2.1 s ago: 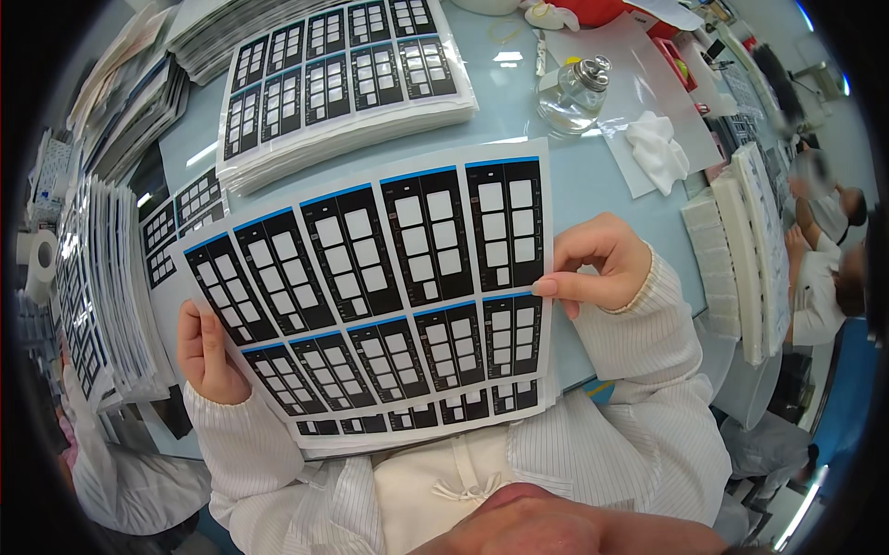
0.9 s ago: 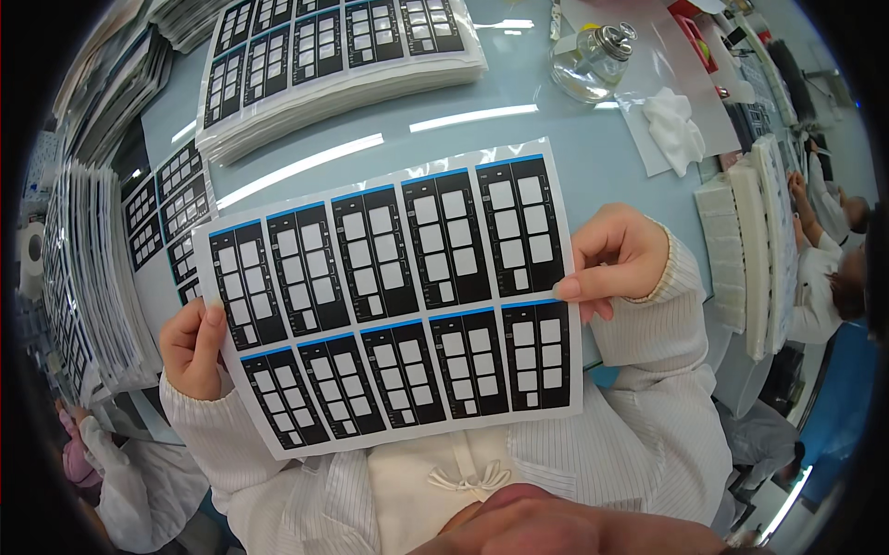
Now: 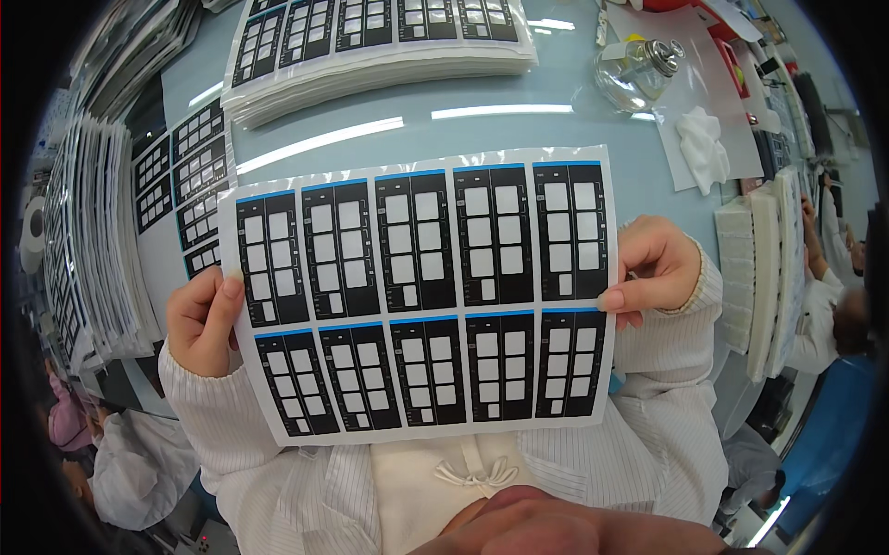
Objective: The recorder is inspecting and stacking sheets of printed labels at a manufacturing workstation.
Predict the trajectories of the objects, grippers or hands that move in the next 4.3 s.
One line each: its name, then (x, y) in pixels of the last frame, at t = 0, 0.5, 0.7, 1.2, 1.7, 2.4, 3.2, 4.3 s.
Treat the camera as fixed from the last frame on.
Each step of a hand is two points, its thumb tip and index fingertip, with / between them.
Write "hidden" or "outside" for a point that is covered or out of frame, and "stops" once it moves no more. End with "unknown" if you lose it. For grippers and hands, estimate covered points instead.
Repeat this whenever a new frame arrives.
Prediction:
printed label sheet: (421, 314) (421, 314) (422, 318) (422, 313) (423, 316) (429, 312) (433, 314) (426, 289)
left hand: (230, 276)/(235, 312) (228, 273)/(232, 314) (230, 278)/(235, 318) (231, 274)/(233, 314) (233, 273)/(235, 316) (239, 269)/(251, 303) (247, 273)/(259, 312) (253, 268)/(266, 311)
right hand: (608, 303)/(617, 312) (613, 308)/(619, 315) (614, 309)/(620, 315) (615, 305)/(623, 312) (618, 307)/(626, 312) (625, 291)/(639, 302) (633, 284)/(640, 297) (604, 266)/(617, 277)

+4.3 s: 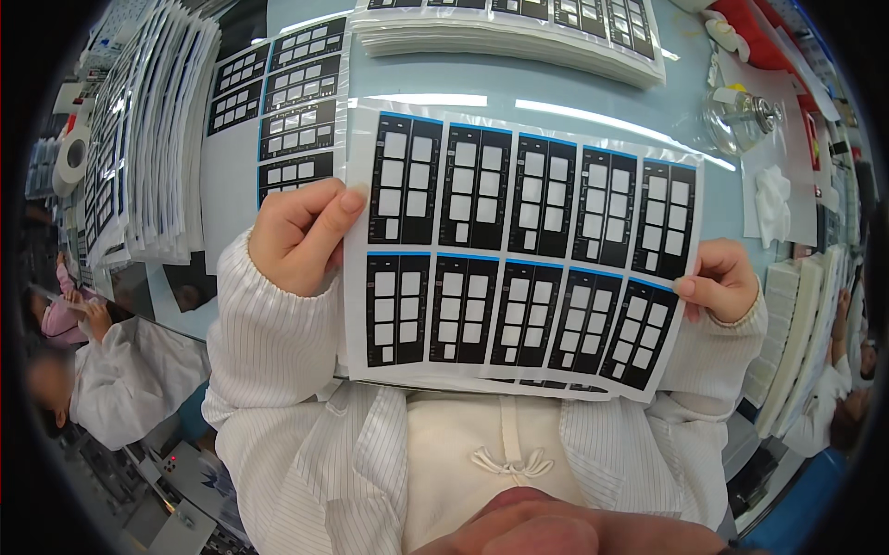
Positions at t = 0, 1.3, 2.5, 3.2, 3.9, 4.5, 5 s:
printed label sheet: (536, 259) (589, 175) (576, 180) (558, 192) (558, 201) stops
left hand: (355, 192)/(351, 242) (337, 221)/(326, 230) (306, 202)/(307, 219) (314, 193)/(307, 224) (319, 198)/(320, 224) (338, 211)/(332, 236) (342, 213)/(342, 229)
right hand: (682, 283)/(687, 296) (744, 233)/(731, 237) (732, 232)/(719, 245) (703, 224)/(692, 242) (699, 225)/(689, 246) (705, 225)/(697, 243) (709, 227)/(705, 239)

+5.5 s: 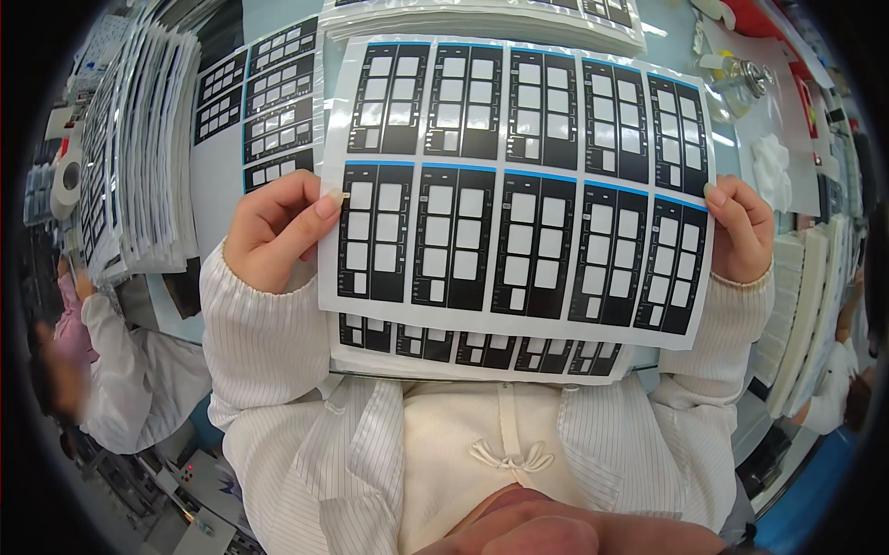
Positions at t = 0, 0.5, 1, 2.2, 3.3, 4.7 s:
printed label sheet: (540, 169) (543, 176) (539, 163) outside stops
printed label sheet: (486, 348) (486, 348) (486, 348) (486, 348) (486, 348) (501, 261)
clear plastic film: hidden hidden hidden (499, 227) (499, 227) (499, 207)
left hand: (330, 201)/(330, 221) (335, 203)/(333, 225) (345, 209)/(342, 226) (340, 167)/(339, 165) (624, 195)/(655, 161) (532, 280)/(558, 268)
right hand: (715, 193)/(710, 211) (716, 195)/(713, 208) (704, 184)/(689, 174) outside (649, 191)/(666, 164) (647, 167)/(647, 168)

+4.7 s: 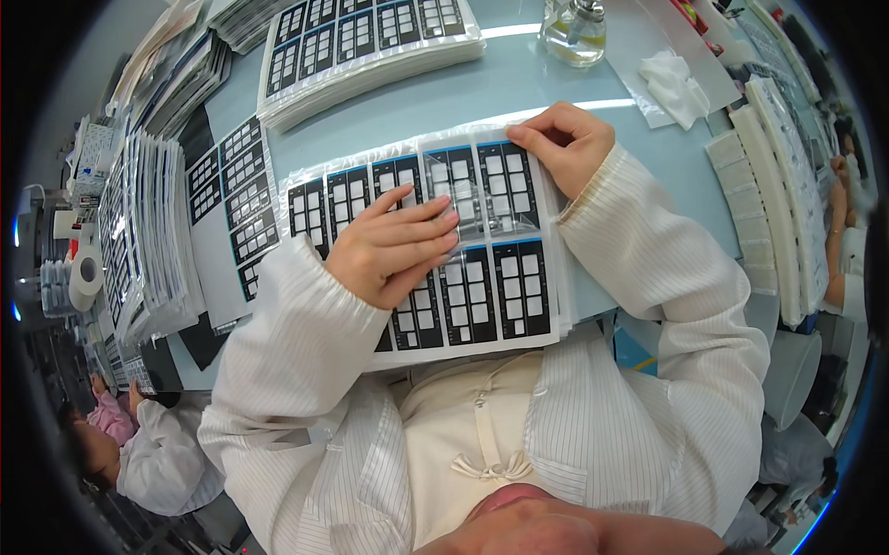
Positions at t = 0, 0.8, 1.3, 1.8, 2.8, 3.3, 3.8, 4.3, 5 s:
printed label sheet: (417, 253) (425, 238) (470, 233) (472, 205) (462, 246) (466, 278) (471, 306) (476, 308) (492, 302)
clear plastic film: (451, 229) (419, 299) (357, 381) (317, 449) hidden hidden hidden hidden hidden
left hand: (439, 258)/(454, 239) (341, 378)/(351, 373) (262, 400)/(262, 407) (255, 472)/(267, 476) (219, 347)/(217, 346) (291, 246)/(280, 262) (284, 280)/(281, 286) (289, 310)/(286, 308) (281, 301)/(275, 308)
right hand: (519, 133)/(523, 135) (520, 133)/(526, 131) (526, 127)/(534, 126) (533, 125)/(536, 122) (523, 125)/(532, 134) (525, 135)/(529, 150) (537, 131)/(532, 146) (551, 167)/(547, 177) (566, 207)/(570, 216)

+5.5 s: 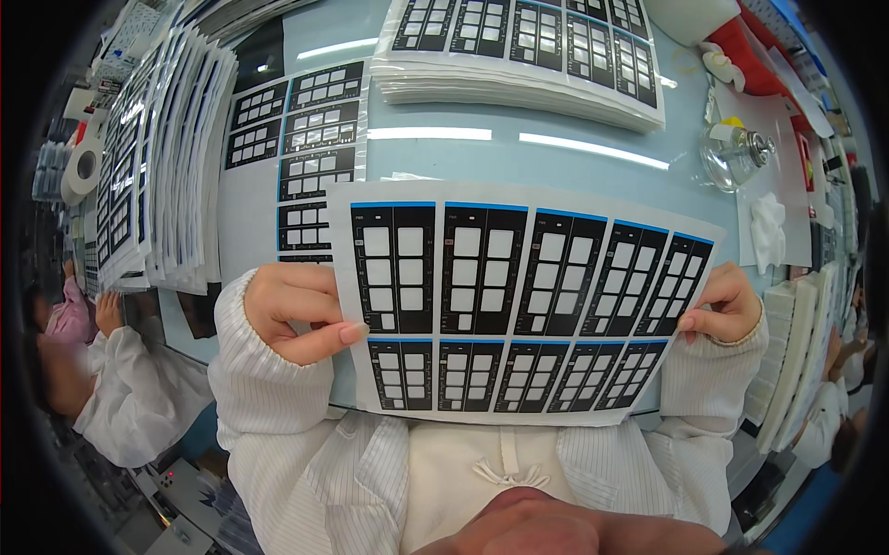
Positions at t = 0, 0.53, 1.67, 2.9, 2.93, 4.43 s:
printed label sheet: (540, 339) (541, 341) (532, 340) (527, 319) stops
left hand: (354, 333)/(343, 332) (351, 333)/(341, 329) (337, 328)/(339, 324) (328, 300)/(309, 312) stops
right hand: (687, 320)/(680, 324) (685, 326)/(679, 325) (677, 335)/(676, 333) (668, 308)/(667, 320) (668, 307)/(668, 319) (674, 300)/(675, 313)

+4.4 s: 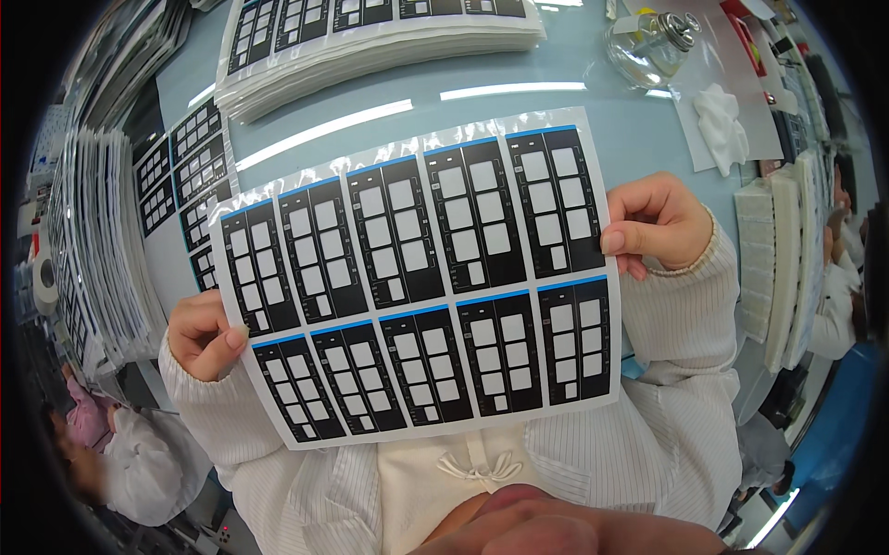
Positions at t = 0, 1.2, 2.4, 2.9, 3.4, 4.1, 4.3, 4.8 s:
printed label sheet: (413, 307) (419, 312) (429, 309) (444, 306) (427, 313) (434, 301) (433, 300) (428, 290)
left hand: (238, 335)/(233, 349) (245, 342)/(242, 353) (250, 333)/(244, 352) (258, 343)/(250, 356) (256, 343)/(248, 356) (251, 329)/(255, 347) (252, 329)/(251, 346) (271, 331)/(262, 341)
right hand: (604, 237)/(612, 251) (615, 254)/(619, 258) (628, 231)/(632, 246) unknown

